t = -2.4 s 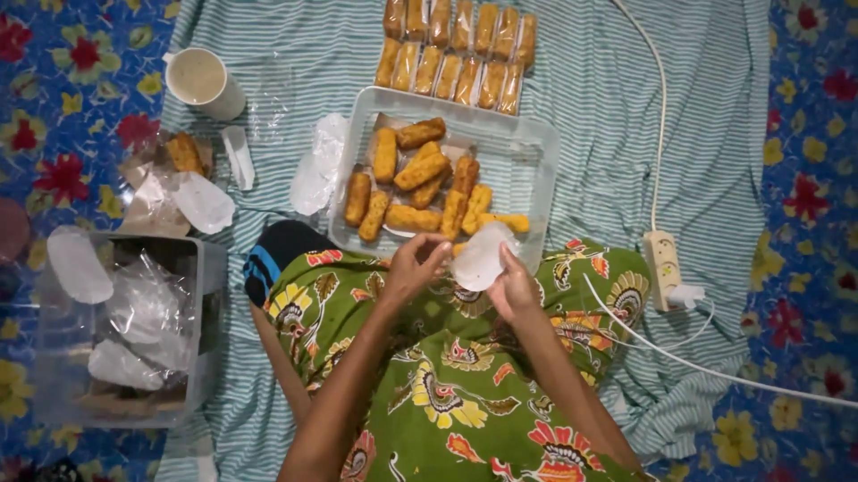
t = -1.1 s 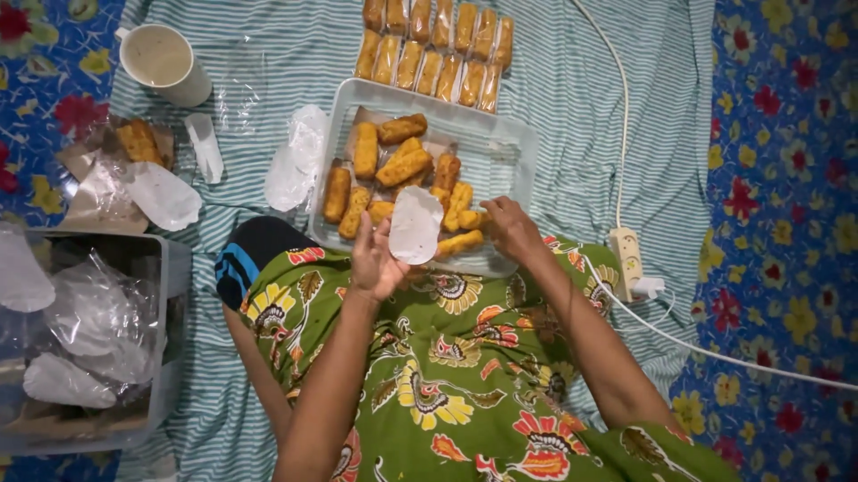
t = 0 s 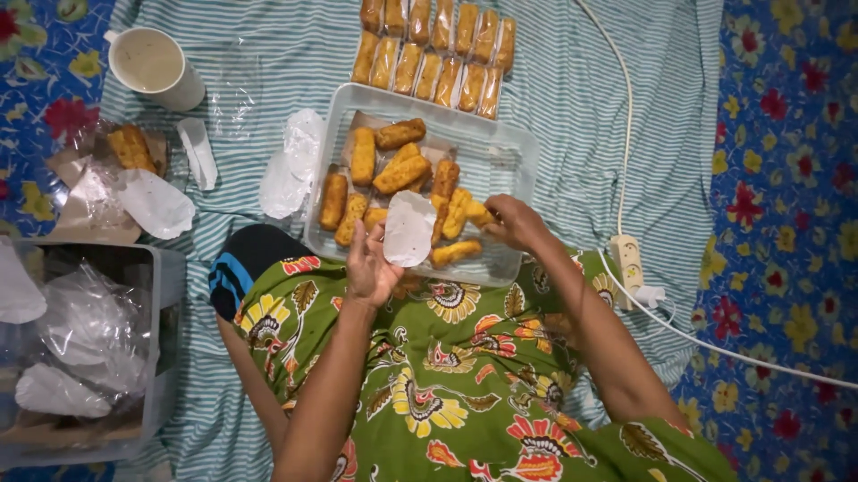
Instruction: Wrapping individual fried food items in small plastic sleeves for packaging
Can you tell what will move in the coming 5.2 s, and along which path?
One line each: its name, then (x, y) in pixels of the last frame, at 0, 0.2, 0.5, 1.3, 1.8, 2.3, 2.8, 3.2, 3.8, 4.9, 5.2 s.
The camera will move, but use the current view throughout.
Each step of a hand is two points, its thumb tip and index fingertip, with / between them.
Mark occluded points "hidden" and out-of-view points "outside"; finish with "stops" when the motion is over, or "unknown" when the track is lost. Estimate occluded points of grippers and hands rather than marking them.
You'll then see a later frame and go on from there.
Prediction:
white oval paper liner: (409, 228) (408, 227) (412, 232) (410, 239) (418, 247) (446, 246) (486, 221) (496, 212) (513, 216) (562, 242) (554, 247)
golden breaded fried stick: (480, 214) (476, 224) (433, 236) (412, 235) (416, 243) (436, 247) (474, 222) (481, 213) (497, 222) (541, 238) (537, 244)
left hand: (353, 221)/(390, 221) (355, 221)/(393, 218) (366, 225)/(404, 215) (370, 237)/(403, 220) (393, 243)/(414, 232) (462, 285)/(438, 238) (481, 247)/(475, 207) (493, 237)/(486, 198) (508, 244)/(507, 204) (540, 267)/(531, 262) (541, 289)/(527, 283)
right hand: (483, 232)/(485, 212) (470, 238)/(477, 220) (419, 254)/(431, 237) (405, 249)/(425, 221) (442, 233)/(451, 223) (461, 238)/(457, 238) (502, 216)/(492, 219) (519, 210)/(506, 210) (512, 218)/(501, 207) (588, 228)/(555, 214) (556, 239)/(543, 217)

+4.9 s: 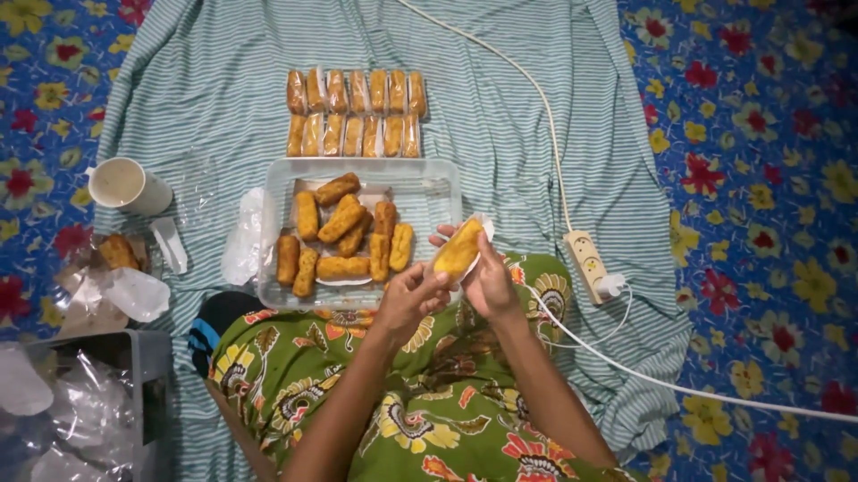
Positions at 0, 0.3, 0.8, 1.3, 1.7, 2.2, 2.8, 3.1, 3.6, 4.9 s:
white oval paper liner: (466, 248) (452, 255) (394, 287) (405, 292) (413, 291) (413, 284) (434, 282) (443, 284) (430, 235) (435, 208)
golden breaded fried stick: (459, 249) (447, 258) (389, 290) (401, 295) (408, 294) (405, 287) (426, 288) (435, 289) (423, 239) (432, 206)
left hand: (446, 274)/(444, 272) (440, 293)/(432, 291) (367, 302)/(363, 303) (209, 295)/(203, 291) (235, 259)/(218, 256) (401, 301)/(383, 274) (435, 313)/(421, 281) (444, 317)/(428, 284) (425, 267)/(412, 252) (421, 243)/(415, 246)
right hand: (486, 229)/(457, 224) (457, 246)/(447, 230) (411, 261)/(398, 256) (414, 271)/(399, 268) (420, 270)/(407, 267) (439, 259)/(419, 263) (458, 269)/(423, 265) (465, 269)/(428, 266) (474, 274)/(454, 265) (484, 270)/(450, 265)

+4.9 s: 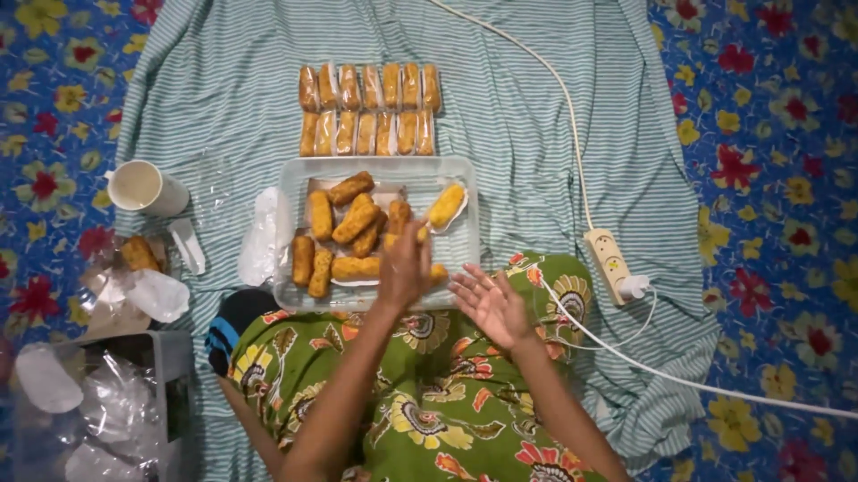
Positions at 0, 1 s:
left hand: (435, 243)/(429, 246) (347, 237)/(339, 219)
right hand: (500, 270)/(465, 264) (464, 310)/(401, 312)

